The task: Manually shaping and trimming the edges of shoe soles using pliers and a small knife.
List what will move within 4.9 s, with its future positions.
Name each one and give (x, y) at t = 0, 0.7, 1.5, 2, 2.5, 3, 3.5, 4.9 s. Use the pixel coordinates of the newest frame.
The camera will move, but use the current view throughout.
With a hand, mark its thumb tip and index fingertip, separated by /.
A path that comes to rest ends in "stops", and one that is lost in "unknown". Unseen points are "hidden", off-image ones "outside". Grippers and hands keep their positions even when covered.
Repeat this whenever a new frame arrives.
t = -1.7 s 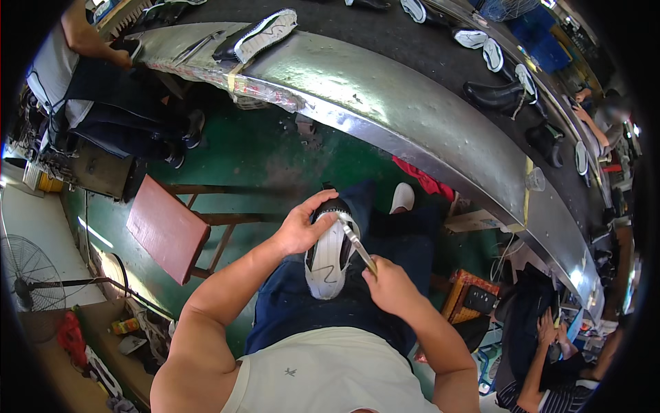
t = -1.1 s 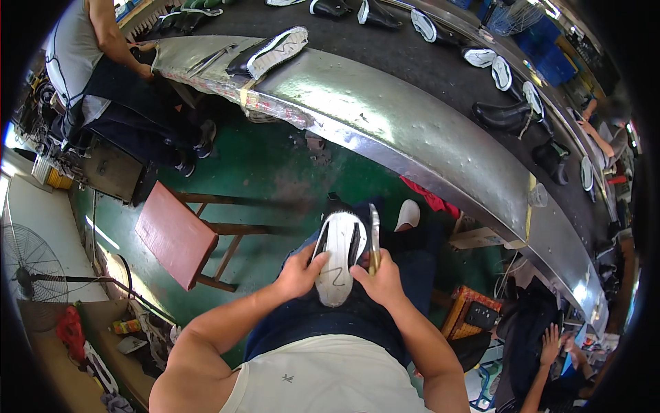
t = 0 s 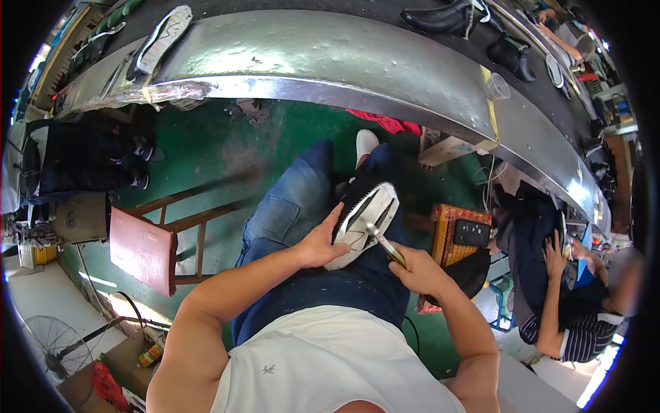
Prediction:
metal lasting pliers: (386, 245) (358, 226) (381, 216) (372, 196) (370, 219) (416, 232) (391, 240) (390, 215)
black ankle boot with white insole: (363, 222) (350, 217) (360, 210) (354, 211) (354, 208) (379, 199) (365, 212) (369, 209)
left hand: (348, 250)/(340, 203) (319, 198)/(331, 204) (349, 218)/(355, 193) (351, 225)/(357, 197) (340, 258)/(327, 202) (391, 200)/(388, 144) (353, 189)/(358, 190) (366, 217)/(348, 180)
right hand: (393, 267)/(391, 250) (367, 249)/(376, 241) (391, 237)/(395, 234) (374, 211)/(381, 217) (379, 235)/(381, 244) (408, 243)/(401, 242) (395, 268)/(395, 258) (385, 232)/(390, 238)

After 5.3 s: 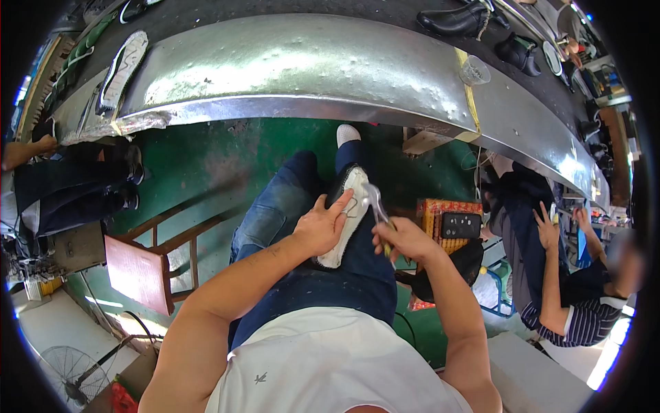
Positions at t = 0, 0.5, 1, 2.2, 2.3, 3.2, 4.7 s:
metal lasting pliers: (379, 214) (357, 206) (354, 249) (365, 241) (375, 237) (384, 237) (399, 200)
black ankle boot with white insole: (345, 214) (347, 214) (343, 217) (351, 215) (352, 213) (324, 91) outside
left hand: (343, 217)/(348, 190) (344, 219)/(321, 187) (351, 224)/(334, 189) (345, 244)/(327, 199) (347, 236)/(331, 191) (279, 86)/(333, 84) outside
right hand: (376, 223)/(372, 234) (361, 221)/(371, 227) (367, 263)/(373, 255) (369, 253)/(378, 252) (377, 252)/(380, 257) (381, 246)/(381, 256) (399, 200)/(393, 216)

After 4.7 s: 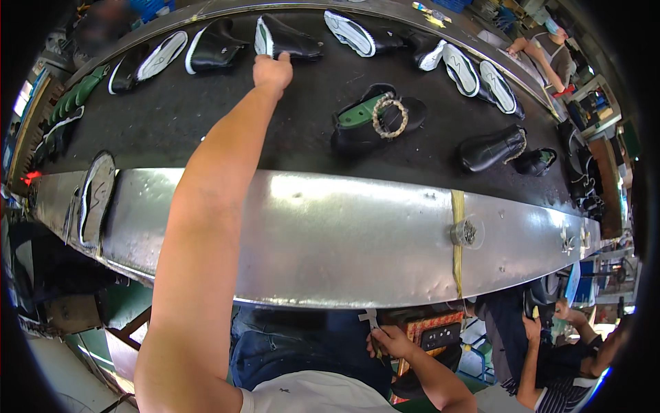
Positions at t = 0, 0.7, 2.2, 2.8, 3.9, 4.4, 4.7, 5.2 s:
metal lasting pliers: (373, 328) (369, 324) (365, 349) (339, 368) (274, 389) (280, 368) (277, 365) (266, 373)
black ankle boot with white insole: (286, 39) (259, 79) (295, 403) (242, 407) outside outside (227, 412) (236, 410)
left hand: (287, 52)/(269, 60) (219, 74)/(228, 74) (332, 375)/(315, 335) (236, 369)/(240, 327) (236, 369)/(227, 342) (238, 365)/(232, 346) (239, 364)/(234, 346) (243, 360)/(237, 338)
right hand: (373, 330)/(368, 342) (370, 330)/(362, 341) (369, 352)/(357, 358) (336, 387)/(334, 374) (284, 411)/(277, 400) (283, 382)/(285, 374) (285, 380)/(287, 370) (277, 394)/(282, 384)

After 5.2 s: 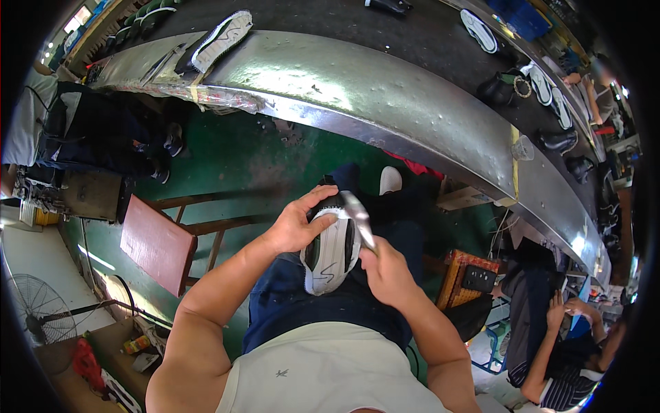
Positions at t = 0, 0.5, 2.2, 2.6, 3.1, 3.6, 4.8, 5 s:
metal lasting pliers: (362, 225) (366, 264) (392, 268) (386, 273) (400, 256) (408, 257) (398, 258) (415, 271)
black ankle boot with white insole: (331, 246) (340, 242) (380, 257) (376, 248) (384, 248) (384, 249) (385, 248) (387, 243)
left hand: (329, 218)/(335, 190) (314, 253)/(317, 235) (365, 283)/(350, 242) (348, 237)/(356, 243) (368, 243)/(363, 229) (375, 260)/(386, 236) (368, 281)/(358, 237) (363, 274)/(364, 230)
right hand: (367, 252)/(369, 247) (352, 255)/(351, 254) (416, 290)/(414, 281) (386, 288)/(392, 282) (411, 275)/(416, 251) (413, 278)/(415, 274) (403, 274)/(399, 284) (416, 279)/(404, 285)

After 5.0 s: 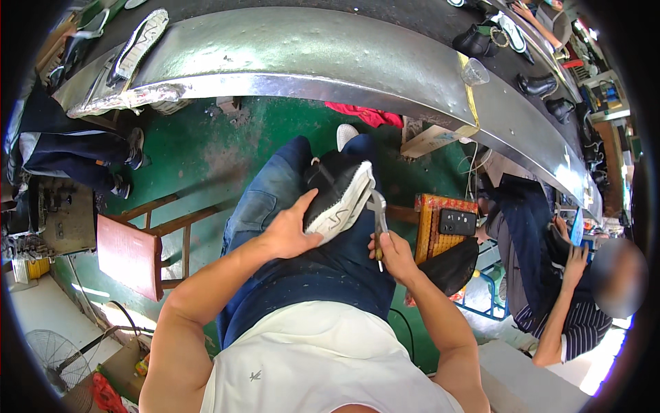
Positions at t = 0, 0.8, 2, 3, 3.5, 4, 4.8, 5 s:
metal lasting pliers: (379, 224) (375, 233) (361, 208) (356, 169) (351, 203) (357, 216) (376, 234) (379, 217)
black ankle boot with white insole: (338, 199) (341, 207) (344, 201) (342, 201) (342, 202) (336, 198) (339, 117) (331, 129)
left hand: (319, 237)/(311, 190) (328, 178)/(340, 189) (339, 199)/(325, 176) (338, 199)/(347, 179) (342, 214)/(321, 173) (330, 209)/(314, 176) (278, 85)/(325, 94) (289, 104)/(342, 115)
right hand: (382, 233)/(372, 242) (379, 261)/(377, 246) (367, 227)/(371, 221) (364, 180)/(372, 197) (359, 218)/(366, 221) (363, 236)/(365, 242) (381, 227)/(369, 240) (383, 223)/(371, 236)

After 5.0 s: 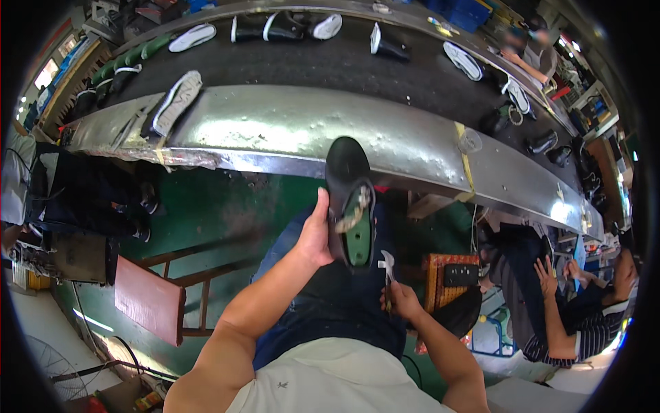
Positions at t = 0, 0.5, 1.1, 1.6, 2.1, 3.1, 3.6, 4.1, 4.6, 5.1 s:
metal lasting pliers: (389, 276) (386, 276) (389, 269) (403, 96) (387, 61) (400, 253) (400, 293) (364, 294) (305, 262) (315, 262)
black ankle boot with white insole: (351, 204) (352, 152) (324, 59) (336, 60) stops
black ankle boot with white insole: (389, 43) (389, 43) (389, 43) (389, 43) (396, 43) (365, 223) (335, 281) (303, 274) (272, 278) (276, 271)
left hand: (317, 184)/(360, 193) (323, 137)/(366, 143) (324, 50)/(309, 61) (293, 85)/(275, 70) (297, 93)/(287, 94) (341, 291)/(332, 225) (366, 269)/(358, 237) (298, 242)/(300, 222) (275, 255)/(267, 224) (278, 247)/(278, 225)
right hand: (392, 281)/(382, 293) (391, 280)/(381, 292) (387, 287)/(387, 287) (397, 104)/(392, 110) (387, 56)/(384, 60) (393, 278)/(385, 274) (396, 309)/(390, 307) (366, 316)/(360, 307) (317, 288)/(314, 275) (318, 284)/(315, 284)

